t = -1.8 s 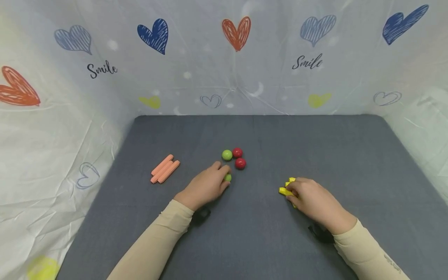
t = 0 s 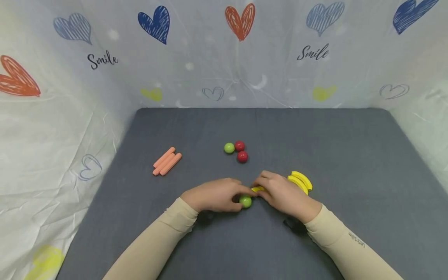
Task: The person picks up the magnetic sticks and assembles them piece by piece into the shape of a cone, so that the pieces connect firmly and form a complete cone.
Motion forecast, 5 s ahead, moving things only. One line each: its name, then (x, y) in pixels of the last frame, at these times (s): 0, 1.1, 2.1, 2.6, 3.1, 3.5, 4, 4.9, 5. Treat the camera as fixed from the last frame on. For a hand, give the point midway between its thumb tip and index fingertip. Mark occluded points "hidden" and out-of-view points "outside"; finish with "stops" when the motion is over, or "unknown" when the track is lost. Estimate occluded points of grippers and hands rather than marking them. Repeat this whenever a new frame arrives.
red magnetic ball: (242, 156) (242, 156) (242, 156) (242, 156) (242, 156) (242, 156) (244, 161) (265, 193) (266, 193)
curved yellow magnetic stick: (259, 190) (239, 188) (237, 189) stops
curved yellow magnetic stick: (300, 183) (298, 185) (268, 197) (263, 201) (261, 203) (261, 205) stops
left hand: (247, 201) (245, 212) (248, 213) stops
right hand: (253, 192) (290, 184) (269, 189) (266, 193) (266, 195) (245, 159) (243, 163) (270, 199) (269, 200)

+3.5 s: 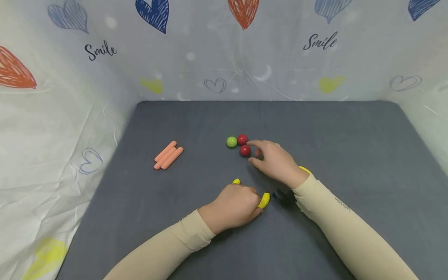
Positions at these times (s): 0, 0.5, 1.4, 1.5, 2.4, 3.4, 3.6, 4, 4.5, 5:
red magnetic ball: (245, 151) (246, 156) (268, 189) (269, 189) (270, 197) (270, 198) (269, 200) (266, 205) (263, 207) (263, 207)
curved yellow magnetic stick: (264, 201) (263, 203) (263, 203) (262, 203) (262, 207) (262, 207) (257, 210) (249, 215) (245, 215) (245, 215)
curved yellow magnetic stick: (307, 170) (307, 170) (307, 170) (307, 170) (306, 173) (274, 180) (274, 182) (269, 187) (265, 189) (265, 189)
left hand: (254, 210) (253, 210) (253, 211) (252, 211) (254, 211) (254, 213) (254, 200) (237, 187) (233, 186) (233, 186)
right hand: (248, 154) (245, 158) (273, 195) (272, 196) (299, 173) (272, 181) (270, 183) (266, 187) (257, 176) (239, 141)

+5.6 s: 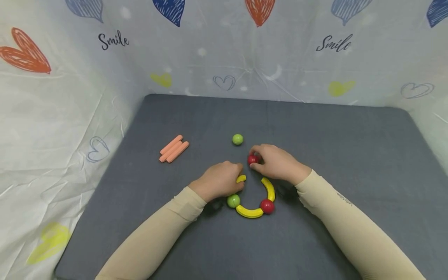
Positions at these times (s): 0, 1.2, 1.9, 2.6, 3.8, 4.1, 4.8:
green magnetic ball: (234, 201) (234, 201) (230, 194) (227, 198) (229, 198) (229, 198) (233, 187)
red magnetic ball: (267, 206) (267, 206) (261, 210) (260, 211) (260, 214) (260, 214) (255, 214)
red magnetic ball: (253, 160) (252, 175) (256, 178) (252, 179) (254, 181) (254, 181) (262, 181)
curved yellow magnetic stick: (239, 180) (239, 179) (239, 179) (235, 181) (238, 181) (238, 181) (247, 177)
curved yellow magnetic stick: (249, 213) (249, 213) (242, 211) (240, 214) (241, 215) (241, 215) (237, 206)
curved yellow magnetic stick: (270, 187) (269, 186) (268, 195) (265, 195) (267, 196) (267, 196) (269, 202)
straight peach magnetic stick: (178, 152) (178, 152) (178, 152) (203, 152) (256, 171) (257, 176) (263, 177)
straight peach magnetic stick: (171, 151) (171, 151) (171, 151) (171, 151) (171, 151) (188, 155) (230, 166)
left hand: (239, 183) (239, 182) (209, 150) (202, 153) (209, 150) (181, 144) (227, 168)
right hand: (248, 163) (261, 184) (253, 180) (251, 182) (252, 183) (252, 183) (259, 184)

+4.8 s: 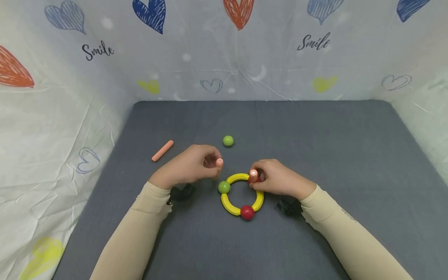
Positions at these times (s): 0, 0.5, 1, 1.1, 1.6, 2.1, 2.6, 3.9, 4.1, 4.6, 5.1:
green magnetic ball: (224, 187) (225, 186) (227, 192) (227, 192) (227, 192) (243, 175) (246, 175) (246, 175) (246, 175) (246, 175) hidden
green magnetic ball: (228, 141) (228, 141) (228, 141) (228, 141) (228, 141) (228, 141) (228, 141) (251, 156) (261, 174) (261, 178) (259, 174)
red magnetic ball: (247, 212) (244, 214) (237, 226) (237, 226) (237, 226) (233, 205) stops
red magnetic ball: (253, 180) (255, 183) (259, 200) (259, 200) (259, 200) (265, 198) stops
curved yellow magnetic stick: (237, 177) (241, 177) (244, 187) (244, 187) (243, 188) (254, 177) (257, 179) (257, 179) hidden hidden hidden
curved yellow magnetic stick: (229, 206) (228, 205) (223, 212) (223, 212) (223, 212) (231, 186) hidden (233, 186) stops
curved yellow magnetic stick: (260, 200) (260, 202) (256, 219) (256, 219) (256, 219) (252, 211) stops
straight peach magnetic stick: (253, 176) (257, 174) (259, 192) (259, 192) (259, 192) (266, 187) (267, 190) (265, 188) stops
straight peach magnetic stick: (219, 167) (225, 176) (228, 182) (228, 182) (228, 182) (245, 165) (248, 167) (248, 167) (248, 167) (249, 164) (251, 170)
straight peach magnetic stick: (162, 150) (162, 150) (174, 153) (176, 153) (188, 156) (226, 182) (235, 192) stops
left hand: (217, 169) (224, 179) (174, 145) (168, 146) (190, 156) (225, 181) (235, 193) (252, 161) (262, 178) (255, 162) (253, 176)
right hand: (250, 183) (253, 187) (266, 198) (263, 193) (243, 187) (253, 177) (258, 179) (262, 191) (263, 193) (262, 193) (260, 189)

